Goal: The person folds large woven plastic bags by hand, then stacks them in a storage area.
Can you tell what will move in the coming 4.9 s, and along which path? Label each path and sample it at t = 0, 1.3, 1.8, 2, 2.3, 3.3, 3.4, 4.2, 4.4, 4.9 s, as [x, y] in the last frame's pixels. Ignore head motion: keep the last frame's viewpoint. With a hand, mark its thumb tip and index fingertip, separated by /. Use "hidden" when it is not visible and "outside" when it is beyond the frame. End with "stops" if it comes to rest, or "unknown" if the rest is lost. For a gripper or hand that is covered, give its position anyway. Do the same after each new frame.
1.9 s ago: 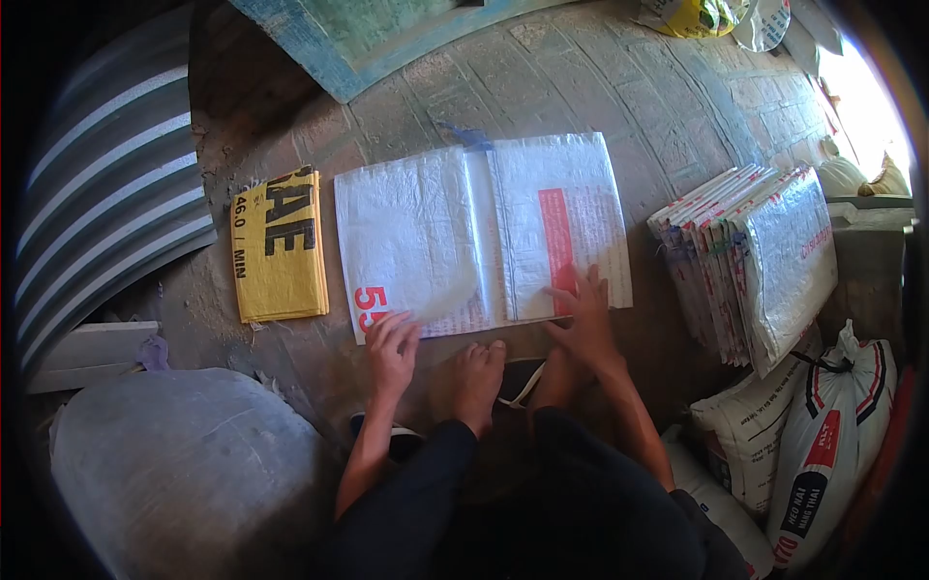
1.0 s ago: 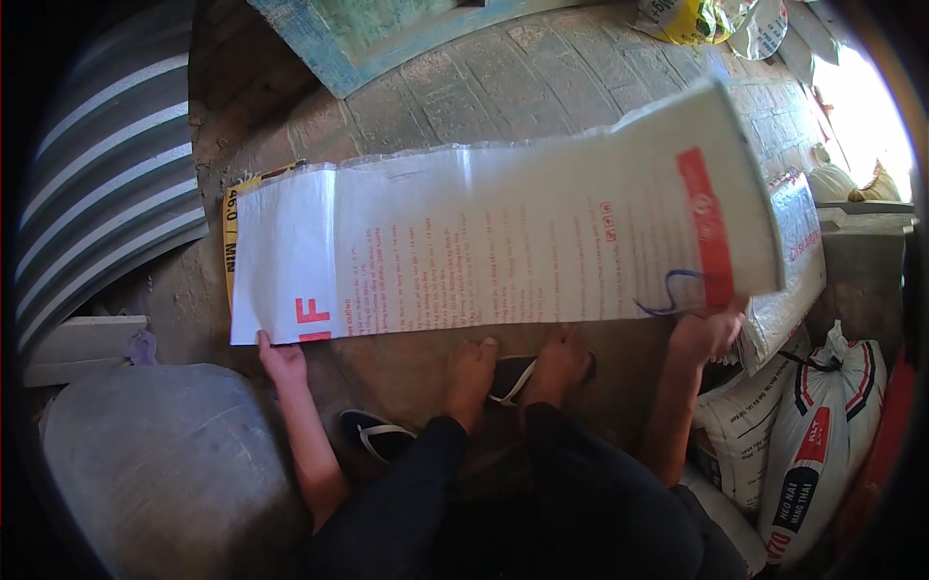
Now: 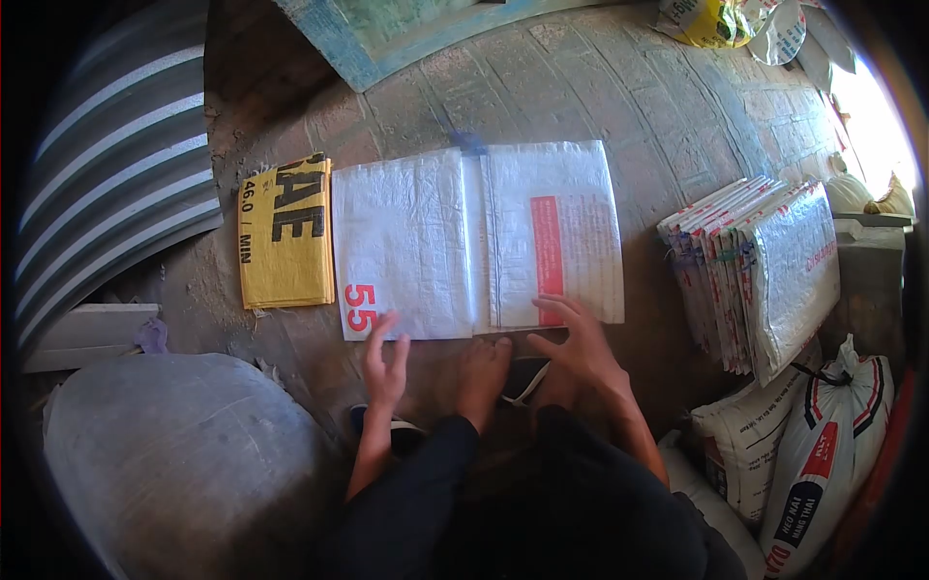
white woven bag with red print: [478, 239] [498, 228] [493, 227] [487, 229] [502, 236] [809, 298] [811, 298] [803, 279] stops
left hand: [402, 337]/[392, 318] [521, 367]/[522, 329] [434, 312]/[413, 295] [427, 304]/[427, 296] [433, 317]/[446, 306] [517, 372]/[529, 360] [517, 372]/[530, 359] [381, 307]/[382, 296] [319, 282]/[304, 276] [319, 285]/[312, 280]
right hand: [538, 338]/[540, 302] [568, 300]/[559, 296] [558, 304]/[567, 281] [551, 301]/[561, 281] [566, 323]/[544, 291] [775, 323]/[769, 316] [774, 327]/[770, 320] [719, 313]/[711, 295] [603, 312]/[594, 299] [589, 312]/[578, 298]

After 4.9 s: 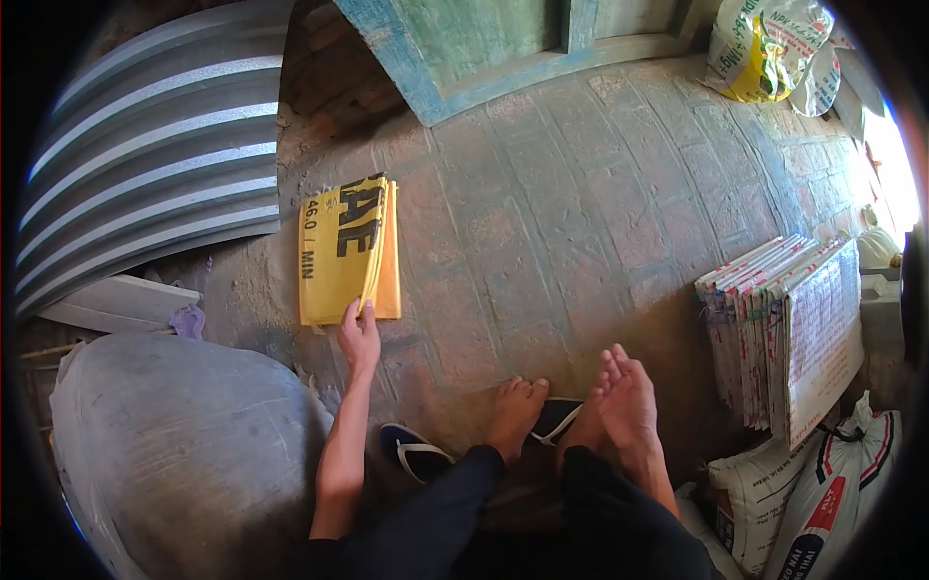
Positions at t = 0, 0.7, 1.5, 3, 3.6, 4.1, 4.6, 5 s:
yellow woven bag with black lettering: [343, 249] [533, 300] [538, 281] [552, 287] [539, 285] [543, 283] [535, 286] [518, 281]
left hand: [372, 305]/[365, 300] [522, 365]/[538, 363] [392, 336]/[392, 329] [412, 337]/[410, 309] [451, 356]/[441, 327] [457, 358]/[451, 333] [414, 341]/[399, 329] [432, 315]/[425, 297]
right hand: [625, 360]/[616, 346] [568, 375]/[577, 346] [646, 359]/[668, 339] [719, 355]/[735, 349] [637, 357]/[650, 339] [594, 369]/[608, 339] [618, 360]/[633, 336] [623, 350]/[631, 329]

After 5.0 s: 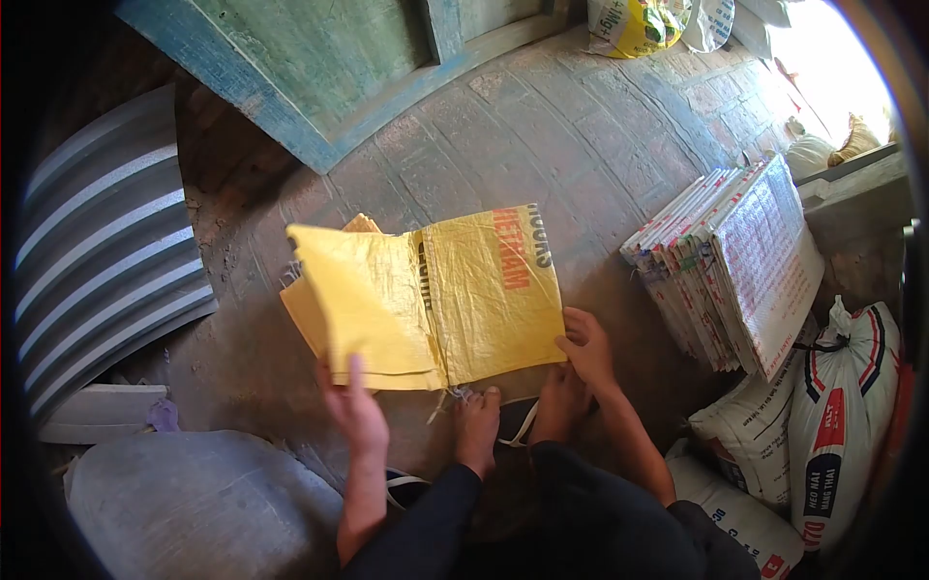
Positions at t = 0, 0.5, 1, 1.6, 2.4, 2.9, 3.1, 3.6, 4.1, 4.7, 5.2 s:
yellow woven bag with black lettering: [433, 302] [497, 293] [514, 290] [755, 237] [770, 270] stops
plain orange-yellow woven bag: [302, 304] [302, 304] [302, 304] [302, 304] [302, 304] [342, 317] [345, 314] [406, 320] [363, 339] [340, 354] [411, 335]
left hand: [351, 359]/[343, 343] [473, 388]/[457, 362] [473, 363]/[473, 348] [507, 411]/[514, 402] [473, 396]/[471, 383] [416, 358]/[407, 343] [406, 352]/[397, 339] [409, 385]/[419, 375] [323, 427]/[294, 434] [269, 423]/[277, 432] [492, 400]/[492, 387]
right hand: [560, 338]/[563, 314] [566, 336]/[566, 318] [577, 331]/[576, 312] [753, 307]/[754, 288] [726, 306]/[712, 279] [541, 348]/[528, 334] [528, 353]/[515, 342] [477, 386]/[489, 350] [453, 377]/[447, 349] [643, 313]/[633, 303] [684, 277]/[681, 260]

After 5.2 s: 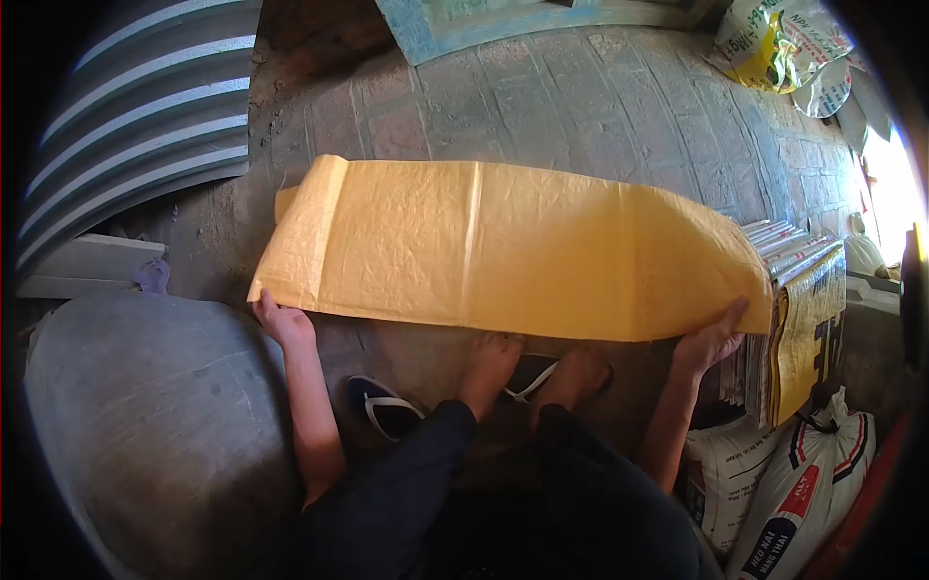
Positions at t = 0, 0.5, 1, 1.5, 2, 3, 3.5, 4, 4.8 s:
plain orange-yellow woven bag: [501, 249] [458, 251] [470, 251] [480, 250] [486, 247] [515, 235] [506, 265] [495, 276] [774, 277]
left hand: [514, 347]/[518, 333] [473, 334]/[469, 317] [516, 348]/[519, 336] [516, 351]/[519, 338] [523, 353]/[523, 332] [504, 353]/[513, 340] [462, 316]/[468, 309] [421, 313]/[428, 304] [712, 303]/[694, 282]
right hand: [745, 301]/[744, 285] [556, 329]/[545, 290] [601, 315]/[606, 294] [601, 315]/[607, 294] [616, 307]/[629, 288] [577, 305]/[576, 299] [523, 353]/[541, 311] [500, 381]/[503, 332] [811, 385]/[828, 360]

